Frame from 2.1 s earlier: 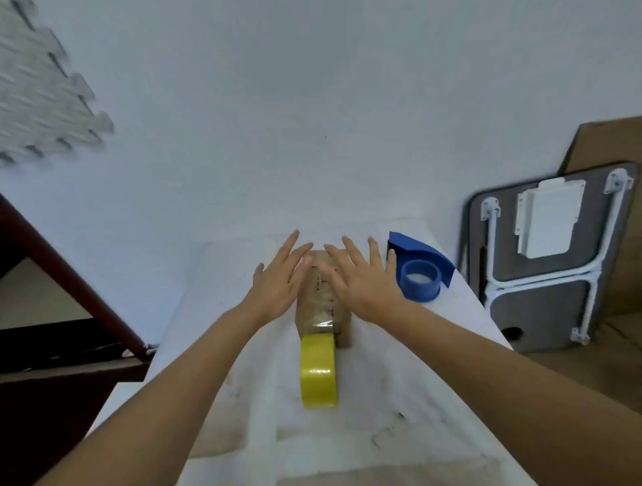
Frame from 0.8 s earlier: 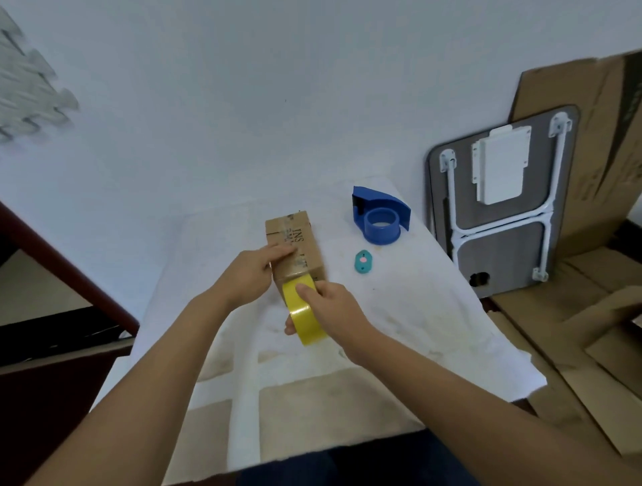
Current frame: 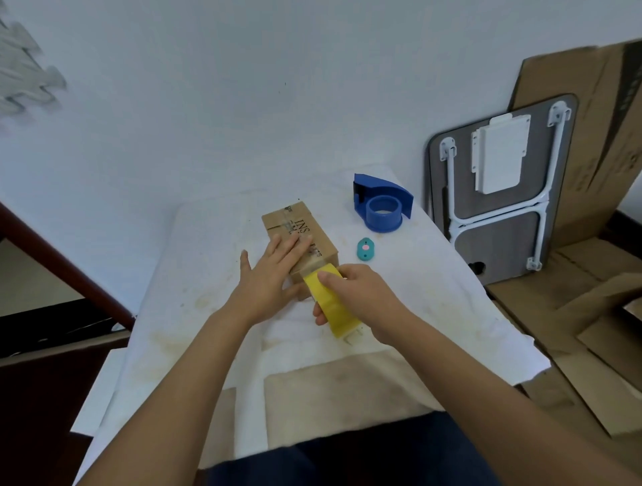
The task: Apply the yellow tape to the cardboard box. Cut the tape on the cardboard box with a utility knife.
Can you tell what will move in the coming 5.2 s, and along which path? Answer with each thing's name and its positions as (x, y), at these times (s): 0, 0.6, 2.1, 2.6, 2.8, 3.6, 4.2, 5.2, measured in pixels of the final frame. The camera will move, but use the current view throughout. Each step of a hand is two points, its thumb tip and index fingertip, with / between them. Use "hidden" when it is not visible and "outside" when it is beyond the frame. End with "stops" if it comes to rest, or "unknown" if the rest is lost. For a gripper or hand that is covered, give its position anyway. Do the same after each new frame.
yellow tape roll: (333, 301) (337, 313) (335, 312) (334, 310) (334, 310) (334, 310) (334, 310) (329, 303)
small teal utility knife: (365, 250) (365, 250) (365, 250) (365, 250) (362, 247) (365, 258) (365, 262) (326, 231)
left hand: (309, 281)/(306, 233) (310, 279)/(310, 235) (323, 265)/(312, 242) (322, 264)/(312, 244) (321, 265)/(311, 245) (321, 263)/(311, 236) (321, 263)/(311, 236) (301, 263)/(312, 299)
right hand: (321, 270)/(317, 283) (329, 276)/(324, 293) (325, 277)/(321, 292) (360, 238)/(381, 238) (358, 244)/(372, 235) (365, 256)/(357, 255) (360, 254)/(355, 265) (321, 227)/(319, 231)

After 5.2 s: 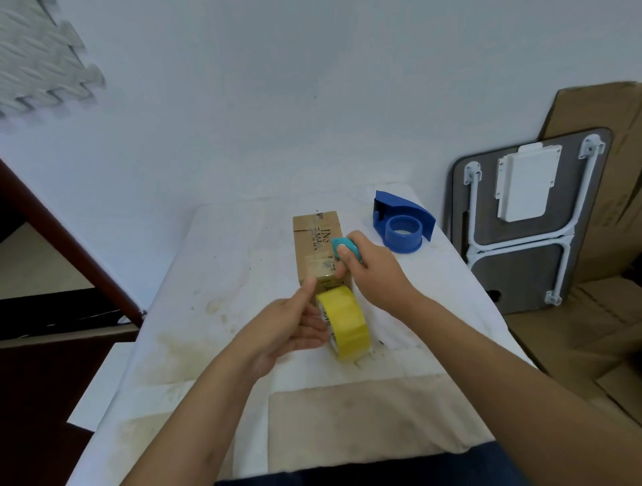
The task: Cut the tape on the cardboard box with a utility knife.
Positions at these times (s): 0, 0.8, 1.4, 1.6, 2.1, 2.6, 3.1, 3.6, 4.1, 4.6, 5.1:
small brown cardboard box: (321, 252) (321, 258) (320, 261) (318, 263) (319, 263) (327, 267) stops
yellow tape roll: (343, 323) (338, 333) (341, 346) (342, 352) (349, 349) (313, 361) (322, 365) (318, 376) (325, 372) stops
small teal utility knife: (346, 248) (340, 258) (338, 258) (338, 257) (338, 257) (332, 265) (323, 260) (323, 259) (335, 268) (335, 300) (328, 314)
left hand: (318, 280)/(326, 317) (343, 309)/(354, 309) (345, 320)/(352, 323) (346, 322)/(354, 332) (350, 319)/(359, 321) (328, 312)/(341, 332) (326, 322)/(339, 335) (328, 328)/(332, 336) (329, 326)/(336, 325) stops
right hand: (341, 244)/(339, 247) (334, 252)/(337, 248) (336, 253)/(337, 247) (337, 253)/(338, 248) (335, 252)/(337, 247) (325, 261)/(324, 266) (319, 258)/(323, 268) (320, 256)/(324, 264) (327, 266)/(327, 270) (326, 302)/(331, 301) (325, 311)/(323, 306)

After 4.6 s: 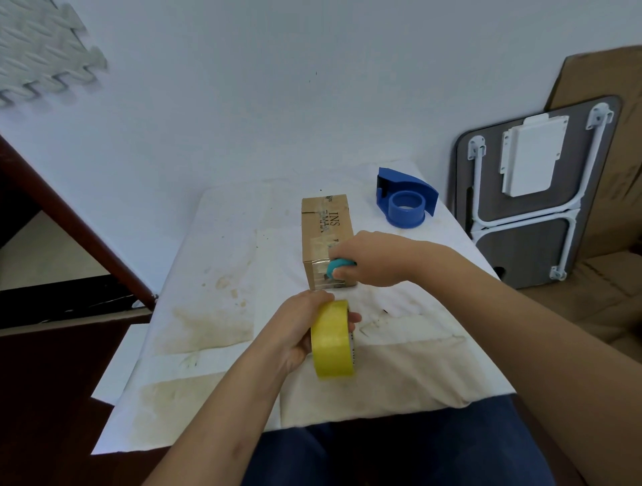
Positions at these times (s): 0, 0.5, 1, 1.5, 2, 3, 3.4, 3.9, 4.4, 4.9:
small brown cardboard box: (328, 240) (328, 240) (328, 240) (330, 241) (318, 241) (307, 250) (337, 243) stops
yellow tape roll: (333, 339) (333, 338) (334, 334) (322, 339) (322, 339) (306, 344) (304, 345) (299, 348) (289, 338) (345, 332)
small teal utility knife: (340, 268) (333, 281) (332, 278) (331, 279) (338, 279) (310, 248) (322, 246) (316, 248) (323, 239) (429, 245)
left hand: (334, 295)/(342, 294) (335, 297)/(342, 296) (338, 289)/(343, 292) (331, 298)/(336, 302) (334, 299)/(341, 300) (320, 299)/(325, 306) (318, 302)/(316, 306) (315, 307)/(313, 311) (302, 291)/(298, 291) (378, 298)/(372, 296)
right hand: (331, 272)/(336, 272) (330, 280)/(328, 277) (332, 279)/(327, 275) (333, 276)/(328, 274) (342, 276)/(337, 274) (305, 250)/(302, 245) (330, 261)/(337, 259) (333, 269)/(328, 248) (324, 237)/(327, 229) (424, 245)/(422, 239)

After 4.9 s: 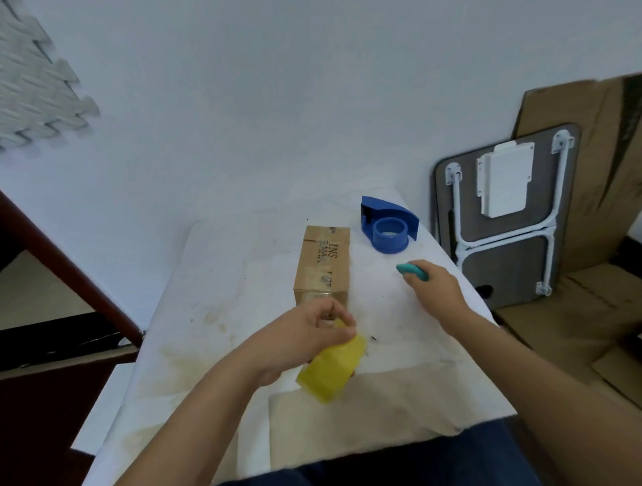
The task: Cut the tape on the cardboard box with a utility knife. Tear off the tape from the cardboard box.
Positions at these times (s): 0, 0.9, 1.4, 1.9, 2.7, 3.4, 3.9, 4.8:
yellow tape roll: (332, 364) (375, 288) (377, 289) (378, 290) (382, 295) stops
small teal utility knife: (412, 271) (448, 282) (436, 293) (427, 302) stops
left hand: (362, 328)/(357, 326) (412, 295)/(412, 289) (414, 294)/(417, 279) (419, 297)/(412, 264) (301, 274)/(308, 267) (315, 277)/(328, 264) (319, 279)/(330, 267) (329, 292)/(330, 267)
right hand: (407, 270)/(405, 264) (440, 281)/(450, 273) (434, 289)/(431, 281) (439, 293)/(422, 287) (357, 304)/(346, 317) (329, 297)/(322, 315) (332, 307)/(327, 320) (331, 303)/(326, 321)

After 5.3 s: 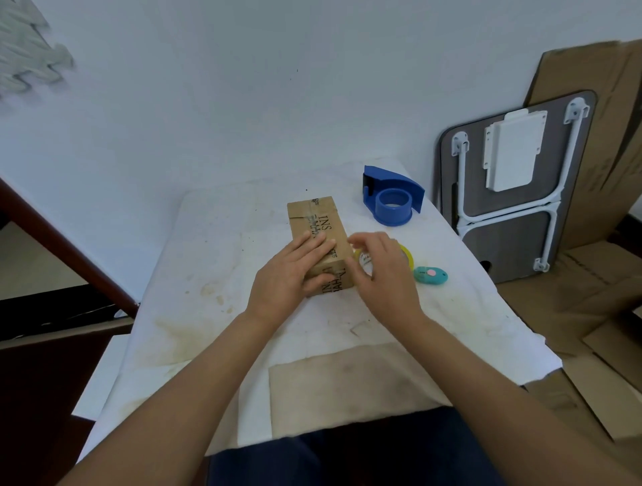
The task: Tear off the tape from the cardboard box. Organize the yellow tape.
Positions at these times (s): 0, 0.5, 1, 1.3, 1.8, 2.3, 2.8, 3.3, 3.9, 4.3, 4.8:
small brown cardboard box: (321, 243) (320, 245) (321, 244) (318, 244) (320, 244) (311, 233) (309, 225) stops
yellow tape roll: (385, 268) (385, 268) (385, 268) (385, 268) (385, 268) (385, 268) (385, 268) (384, 262) (384, 264) (361, 276) (357, 288)
left hand: (331, 275)/(330, 239) (328, 280)/(325, 236) (321, 285)/(326, 233) (321, 284)/(326, 232) (324, 270)/(328, 232) (299, 252)/(314, 227) (400, 256)/(410, 225) (422, 263)/(415, 256) (398, 220)/(397, 229) (358, 229)/(363, 235) (352, 247)/(350, 238)
right hand: (348, 255)/(350, 241) (320, 273)/(325, 226) (333, 283)/(324, 224) (315, 272)/(323, 228) (331, 270)/(324, 224) (374, 214)/(369, 197) (450, 249)/(435, 243) (432, 273)/(423, 261) (423, 251)/(418, 243) (373, 232)/(371, 232) (361, 248)/(358, 250)

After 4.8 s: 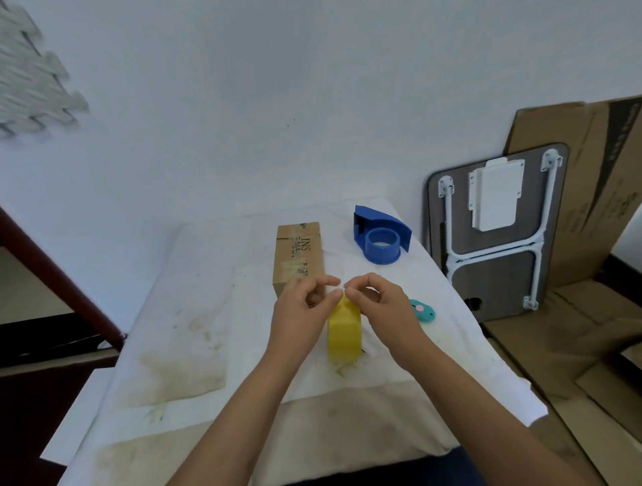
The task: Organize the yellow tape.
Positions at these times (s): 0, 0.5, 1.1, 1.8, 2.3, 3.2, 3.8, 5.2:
yellow tape roll: (344, 329) (343, 326) (351, 322) (351, 326) (356, 327) (355, 321) (355, 320) (360, 323)
left hand: (340, 287)/(338, 278) (347, 285)/(349, 285) (350, 283)/(351, 287) (343, 283)/(345, 289) (338, 292)/(329, 272) (334, 288)/(337, 285) (334, 284)/(336, 273) (343, 286)/(344, 292)
right hand: (349, 288)/(346, 290) (348, 290)/(346, 291) (346, 294)/(350, 283) (348, 289)/(349, 292) (358, 286)/(357, 294) (356, 275)/(361, 267) (356, 284)/(347, 278) (355, 278)/(358, 282)

